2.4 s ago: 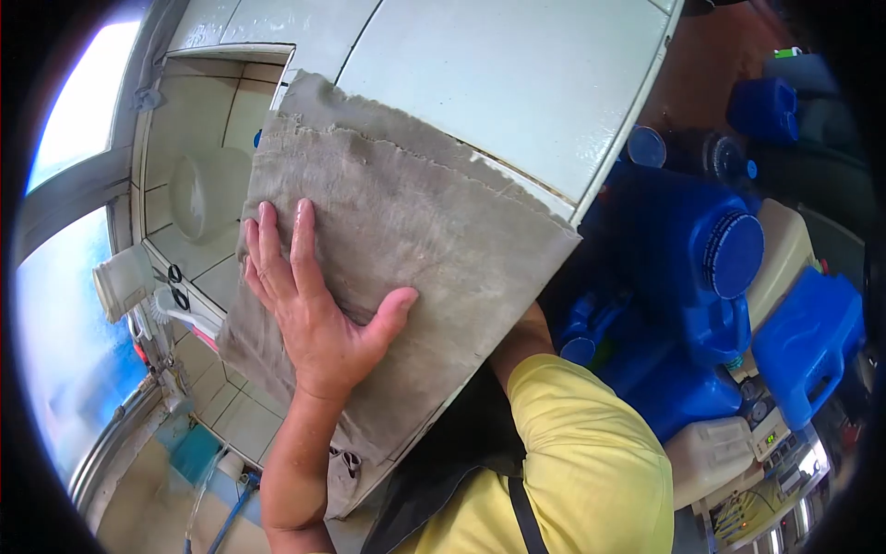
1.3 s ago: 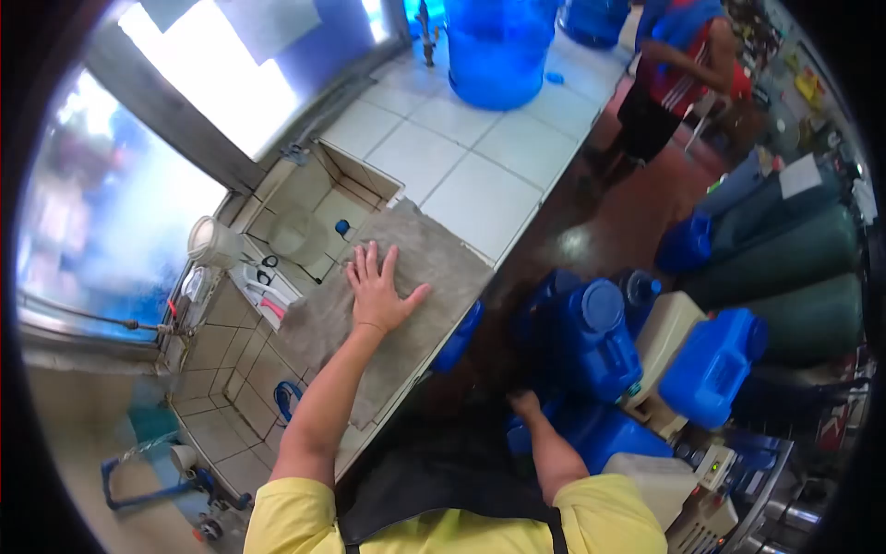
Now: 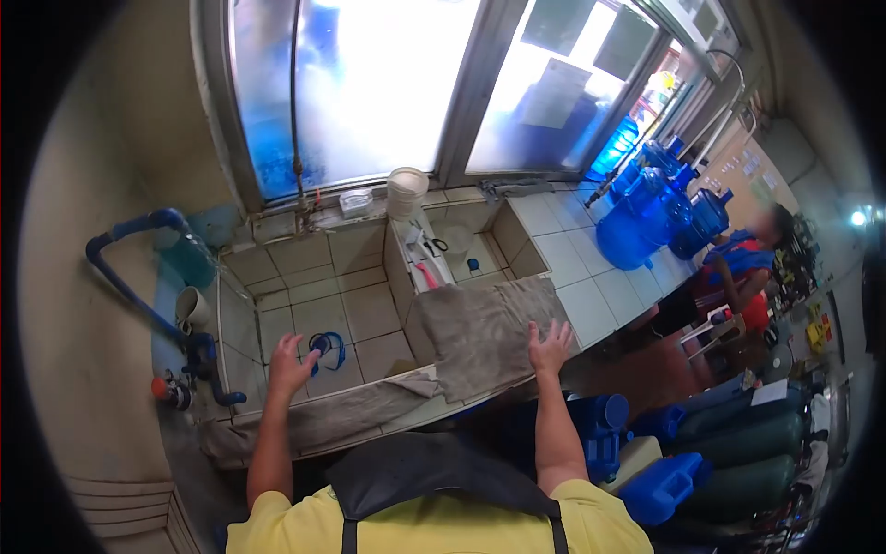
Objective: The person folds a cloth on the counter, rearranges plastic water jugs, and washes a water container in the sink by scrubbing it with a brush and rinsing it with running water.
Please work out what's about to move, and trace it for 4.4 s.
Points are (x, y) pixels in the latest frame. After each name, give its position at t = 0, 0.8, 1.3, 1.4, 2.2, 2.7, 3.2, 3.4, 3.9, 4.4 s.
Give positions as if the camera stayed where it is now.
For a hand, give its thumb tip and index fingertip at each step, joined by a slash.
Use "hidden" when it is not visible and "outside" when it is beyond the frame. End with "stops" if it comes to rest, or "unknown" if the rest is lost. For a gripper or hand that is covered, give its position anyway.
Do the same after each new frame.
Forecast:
blue jerrycan with wide lid: (598, 432) (598, 432) (598, 432) (598, 432) (577, 433) (549, 439) (503, 436) (488, 432) (491, 423) (497, 421)
left hand: (314, 352)/(298, 336) (301, 390)/(294, 390) (295, 389)/(288, 389) (294, 388)/(287, 390) (488, 333)/(489, 308) (530, 342)/(535, 312) (530, 343)/(537, 312) (532, 344)/(539, 313) (537, 346)/(536, 313) unknown
right hand: (530, 328)/(552, 322) (518, 324)/(544, 319) (516, 324)/(541, 321) (517, 325)/(541, 321) (592, 448)/(599, 449) (553, 450)/(556, 459) (495, 436)/(491, 446) (481, 432)/(478, 441) (484, 421)/(482, 437) (553, 401)/(554, 412)

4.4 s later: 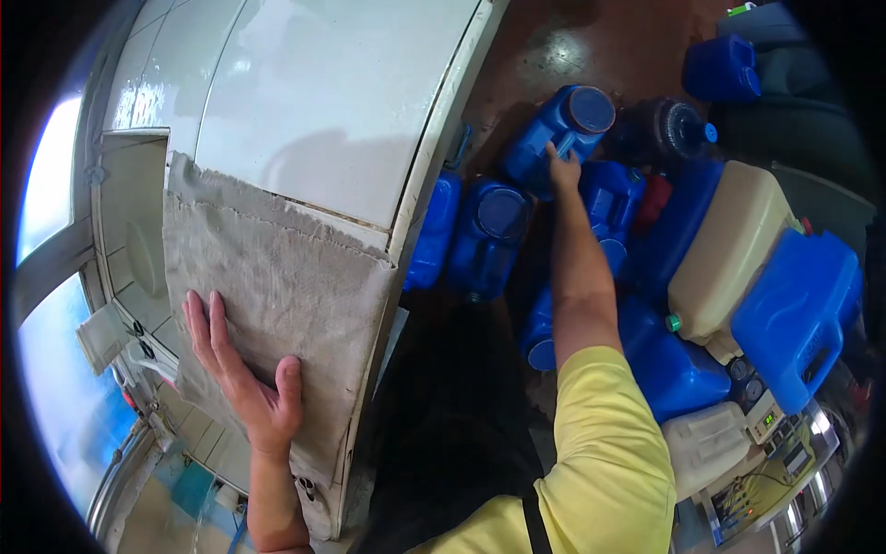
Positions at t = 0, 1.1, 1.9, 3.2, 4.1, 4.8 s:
blue jerrycan with orange-sealed lid: (556, 138) (522, 279) (440, 243) stops
blue jerrycan with blue-sealed lid: (540, 330) (540, 330) (540, 330) (543, 422) (467, 298) (467, 298)
dark blue jerrycan with green tap: (609, 208) (609, 208) (609, 208) (609, 208) (609, 208) (591, 221)
right hand: (547, 144)/(565, 151) (577, 320)/(571, 313) (533, 282)/(540, 282) (642, 455)/(637, 443) (571, 277)/(541, 276) (587, 222)/(599, 225)

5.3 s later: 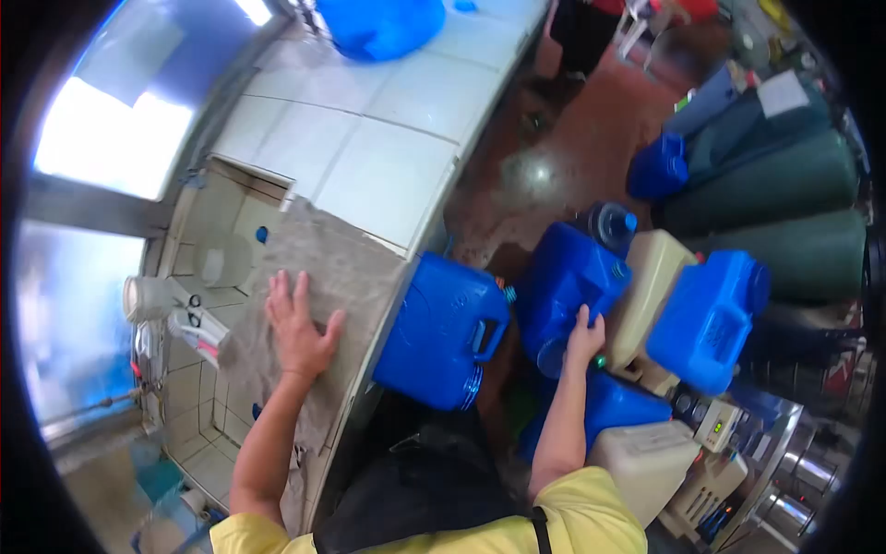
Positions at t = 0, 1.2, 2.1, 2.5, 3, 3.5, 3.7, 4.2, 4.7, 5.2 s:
dark blue jerrycan with green tap: (570, 291) (149, 415) (180, 489) (191, 499) (193, 475) (192, 470) (190, 493) (194, 482) (191, 478) (186, 470)
knife with pink handle: (198, 346) (198, 346) (198, 346) (198, 346) (201, 342) (183, 363) (172, 470) (186, 505) (160, 467) (198, 348)
left hand: (337, 314)/(304, 275) (182, 454)/(181, 453) (199, 473)/(203, 481) (177, 466)/(184, 476) (176, 459)/(165, 458) (184, 470)/(185, 468) (188, 481)/(187, 475) (192, 482)/(189, 474) (190, 478)/(191, 473) (176, 464)/(172, 462)
right hand: (585, 308)/(586, 311) (133, 496)/(139, 474) (201, 476)/(187, 466) (207, 474)/(183, 456) (216, 341)/(215, 337) (197, 361)/(201, 356) (177, 465)/(178, 459) (191, 499)/(192, 492) (173, 464)/(167, 457) (212, 355)/(207, 348)

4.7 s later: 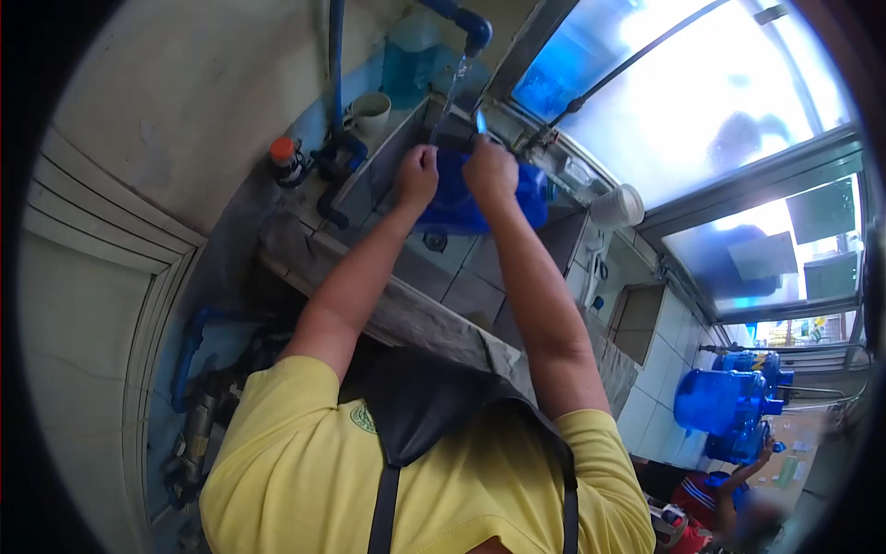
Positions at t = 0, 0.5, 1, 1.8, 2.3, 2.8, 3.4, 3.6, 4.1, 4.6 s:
dark blue jerrycan with green tap: (473, 194) (478, 197) (473, 204) (474, 195) (475, 193) (475, 194) (475, 195) (476, 190) (468, 184) (451, 197)
knife with pink handle: (482, 132) (584, 274) (580, 280) (573, 289) stops
left hand: (433, 152)/(432, 150) (461, 143)/(456, 131) (451, 149)/(447, 145) (446, 131)/(429, 140) (444, 130)/(437, 135) (450, 137)/(440, 148) (430, 133)/(424, 141) (396, 175)/(388, 181) (421, 213)/(417, 211) (455, 190)/(445, 162)
right hand: (480, 156)/(482, 145) (574, 286)/(579, 280) (523, 204)/(534, 188) (500, 191)/(514, 189) (501, 195)/(517, 198) (497, 199)/(514, 200) (496, 193)/(511, 192) (500, 178)/(515, 178) (502, 167)/(517, 169) (473, 99)/(472, 106)

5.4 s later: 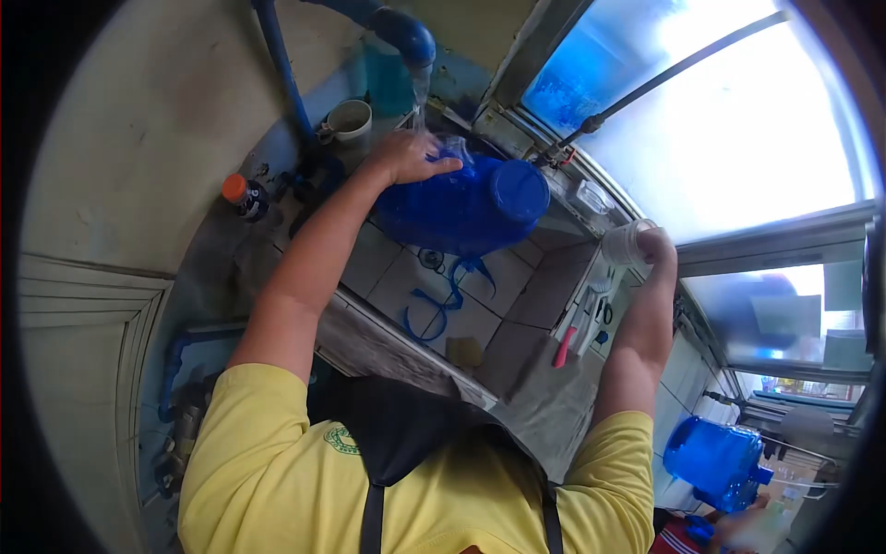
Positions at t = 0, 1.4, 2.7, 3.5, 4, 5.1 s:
dark blue jerrycan with green tap: (460, 204) (454, 295) (456, 277) stops
white plastic tub: (627, 244) (503, 159) (470, 190) (483, 201) (471, 186) (610, 228)
clear bottle of teal liquid soap: (389, 78) (389, 78) (427, 63) (420, 118) (423, 112) (395, 74)
left hand: (450, 168)/(429, 156) (449, 249)/(436, 240) (431, 87)/(433, 36) (445, 140)/(477, 146) (433, 125)/(477, 120) (436, 250)/(440, 230)
right hand: (634, 214)/(630, 214) (501, 196)/(495, 191) (469, 213)/(468, 212) (474, 218)/(476, 222) (471, 213)/(470, 212) (601, 230)/(601, 229)

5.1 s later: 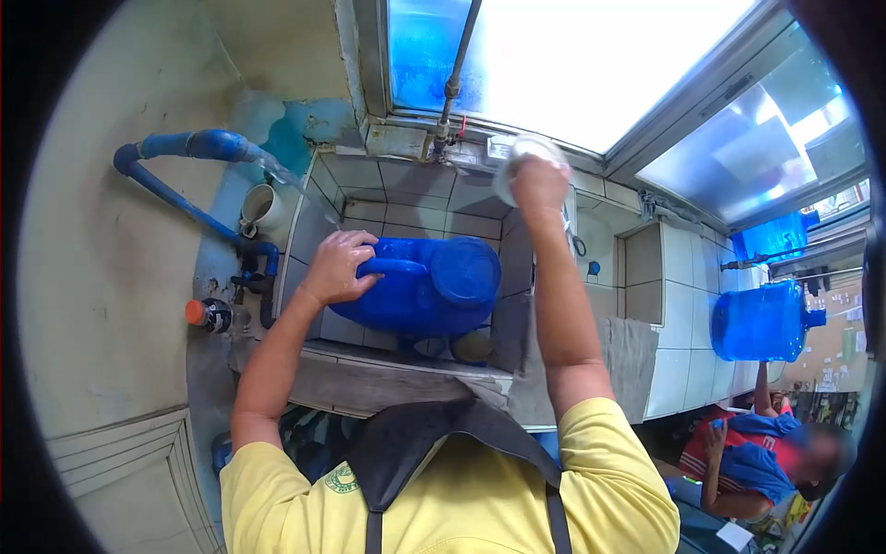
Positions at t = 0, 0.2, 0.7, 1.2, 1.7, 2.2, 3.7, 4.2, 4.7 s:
dark blue jerrycan with green tap: (413, 287) (406, 251) (385, 216) (367, 233) (374, 235) (387, 228) (359, 254) (389, 262) (400, 247)
white plastic tub: (530, 168) (572, 166) stops
pale scrubbing sponge: hidden hidden hidden (399, 199) (412, 194) (457, 198) (281, 197) (463, 269) (455, 267)
left hand: (378, 276)/(372, 257) (362, 239)/(356, 228) (350, 178)/(339, 187) (360, 194)/(343, 202) (368, 206)/(344, 206) (365, 198)/(343, 201) (344, 229)/(336, 210) (341, 241)/(342, 247) (345, 236)/(346, 231)
right hand: (521, 175)/(522, 173) (562, 165)/(568, 165) (572, 149)/(573, 146) (383, 221)/(386, 182) (391, 193)/(404, 178) (442, 190)/(465, 188) (291, 214)/(293, 206) (453, 265)/(460, 269) (448, 259)/(462, 258)

